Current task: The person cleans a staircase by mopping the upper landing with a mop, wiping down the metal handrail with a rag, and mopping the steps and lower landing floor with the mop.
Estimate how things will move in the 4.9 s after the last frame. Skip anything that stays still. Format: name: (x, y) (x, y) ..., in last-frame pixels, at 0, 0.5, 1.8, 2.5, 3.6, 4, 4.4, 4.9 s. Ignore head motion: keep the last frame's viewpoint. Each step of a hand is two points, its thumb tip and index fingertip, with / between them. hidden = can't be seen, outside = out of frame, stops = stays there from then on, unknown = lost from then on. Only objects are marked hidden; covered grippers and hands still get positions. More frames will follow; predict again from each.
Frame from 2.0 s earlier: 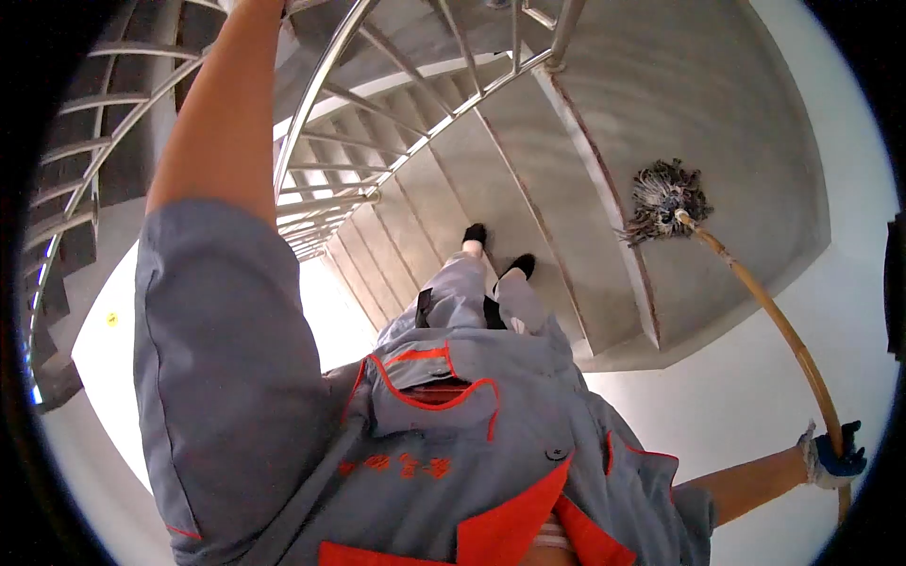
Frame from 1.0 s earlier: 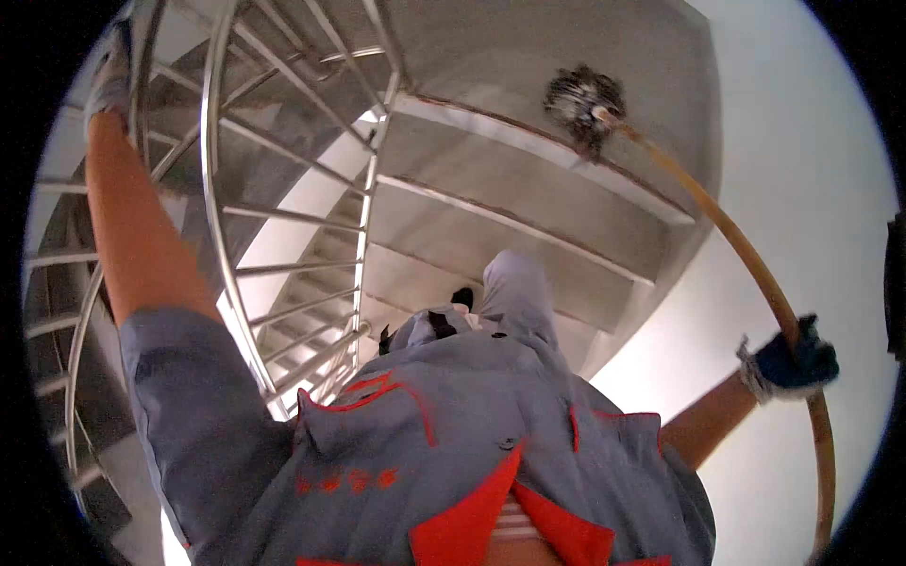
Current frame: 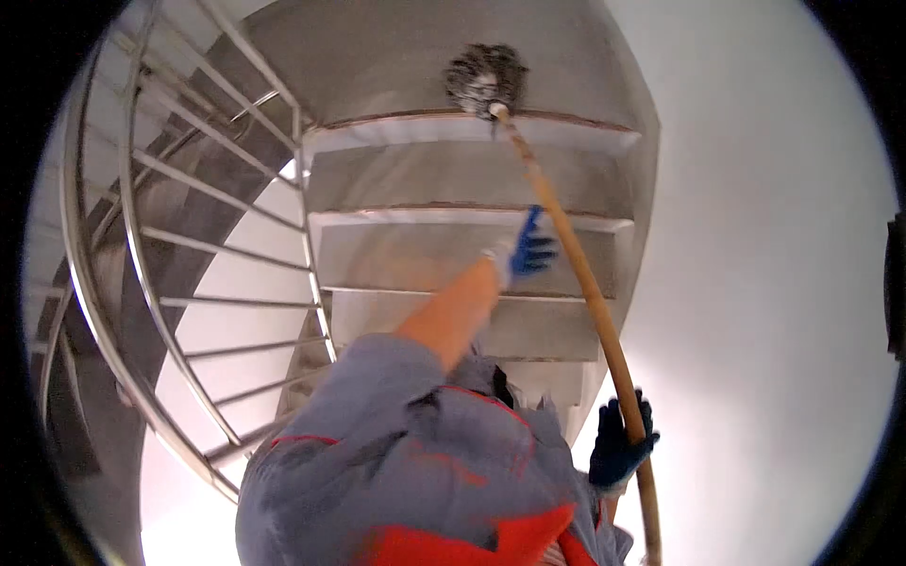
string mop with bamboo handle: (563, 229) (562, 257) (407, 273) (452, 274) hidden (640, 426) (423, 282) (406, 248)
left hand: (530, 206)/(542, 223) (552, 204)/(555, 214) (383, 226)/(390, 232) (419, 227)/(414, 217) unknown
right hand: (646, 429)/(643, 396) (648, 425)/(635, 396) (530, 386)/(522, 353) (576, 391)/(573, 358) unknown

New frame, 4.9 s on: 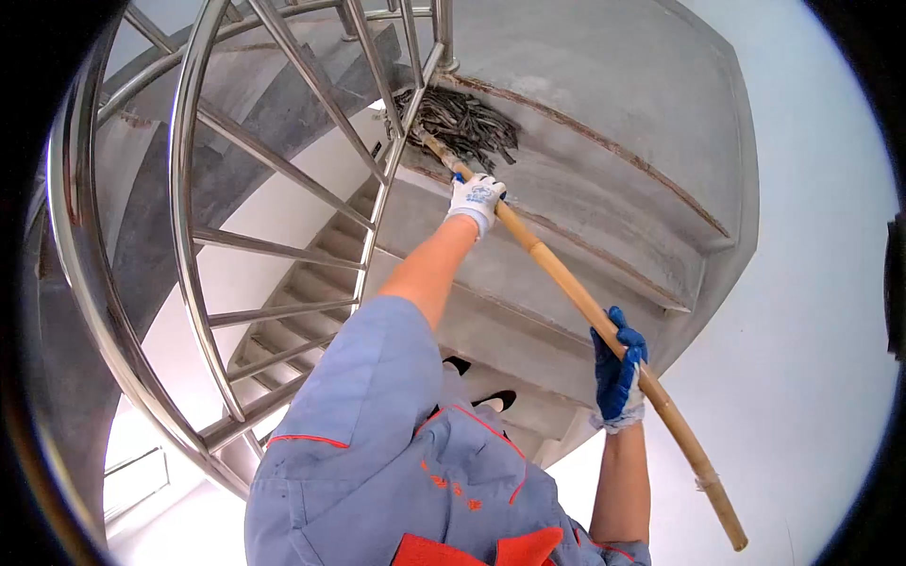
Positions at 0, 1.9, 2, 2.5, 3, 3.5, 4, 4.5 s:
string mop with bamboo handle: (538, 250) hidden (635, 421) (519, 351) (615, 419) (684, 473) (681, 479) (678, 487)

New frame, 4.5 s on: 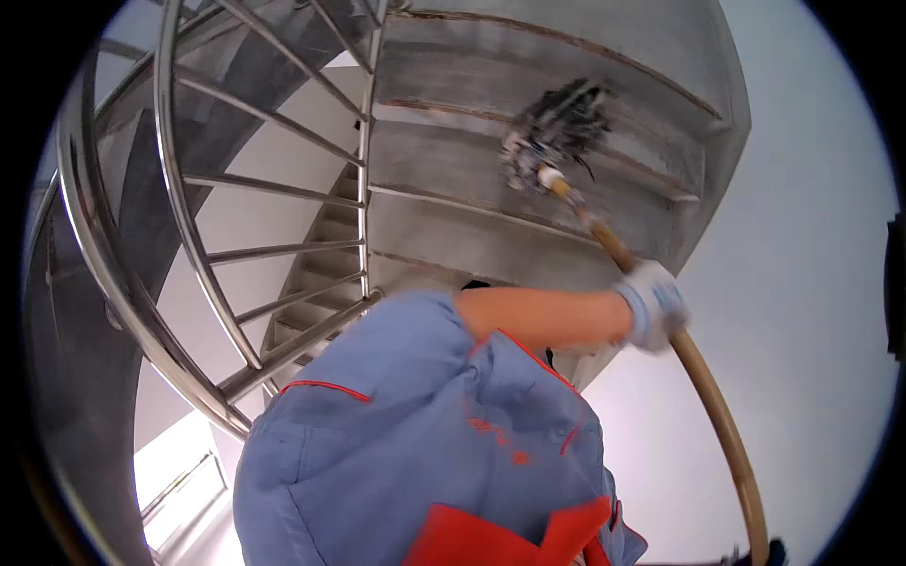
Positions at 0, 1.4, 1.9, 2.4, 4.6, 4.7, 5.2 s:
string mop with bamboo handle: (681, 342) (711, 368) (687, 487) (668, 410) (634, 410) (640, 427) (478, 288)
left hand: (657, 336)/(655, 326) (695, 323)/(695, 320) (666, 487)/(664, 481) (646, 372)/(650, 365) (646, 465)/(640, 457) (618, 424)/(613, 417) (448, 286)/(442, 270)

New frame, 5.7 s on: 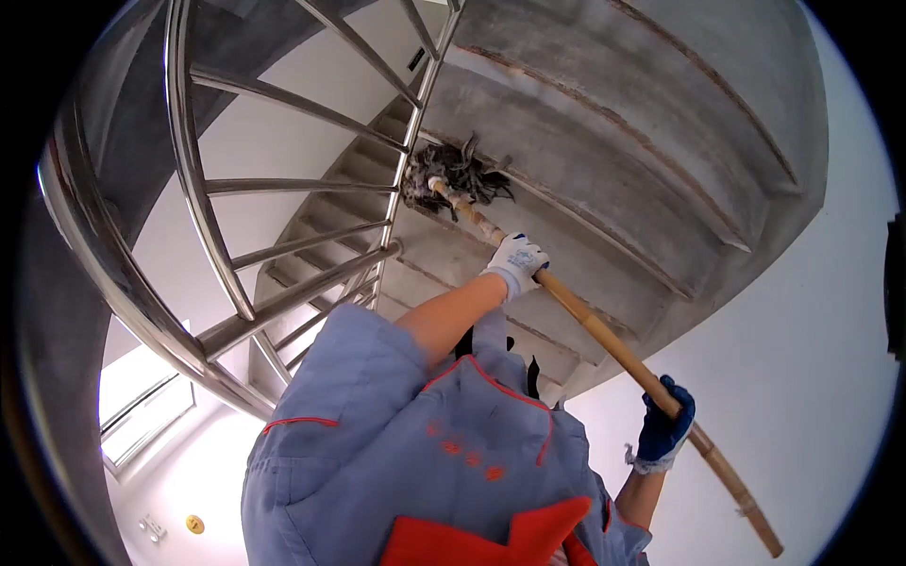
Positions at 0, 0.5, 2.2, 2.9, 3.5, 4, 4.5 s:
string mop with bamboo handle: (580, 311) (534, 324) hidden (510, 389) (604, 477) (566, 564) (578, 565)
left hand: (534, 283)/(541, 269) (489, 272)/(489, 262) unknown
right hand: (688, 406)/(675, 388) (590, 394)/(586, 378) unknown

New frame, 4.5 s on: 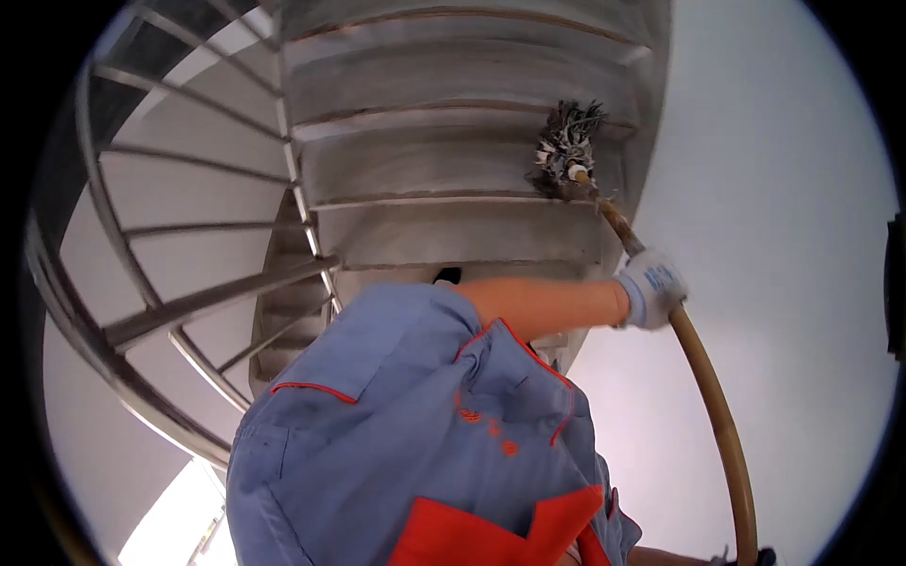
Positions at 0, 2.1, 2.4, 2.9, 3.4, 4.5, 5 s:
string mop with bamboo handle: (679, 321) (732, 382) (659, 339) (525, 305) (494, 315) (666, 428) (662, 458)
left hand: (653, 292)/(651, 286) (718, 381)/(711, 376) (634, 342)/(626, 330) (486, 313)/(470, 266) (434, 275)/(425, 264) (647, 385)/(654, 378) unknown

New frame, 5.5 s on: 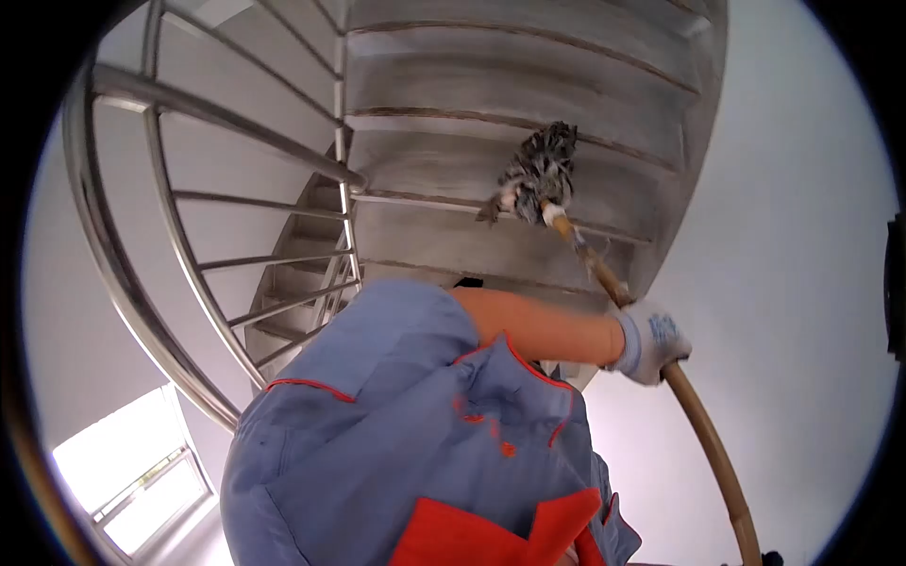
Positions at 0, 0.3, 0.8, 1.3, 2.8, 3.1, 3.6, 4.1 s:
string mop with bamboo handle: (674, 376) (509, 203) (450, 202) (481, 226) (558, 404) (449, 238) (520, 283) (672, 348)
left hand: (648, 348)/(655, 334) (498, 206)/(500, 187) (421, 185)/(421, 173) (452, 194)/(458, 180) (548, 387)/(541, 386) (429, 220)/(426, 216) (503, 258)/(498, 249) (652, 307)/(656, 302)

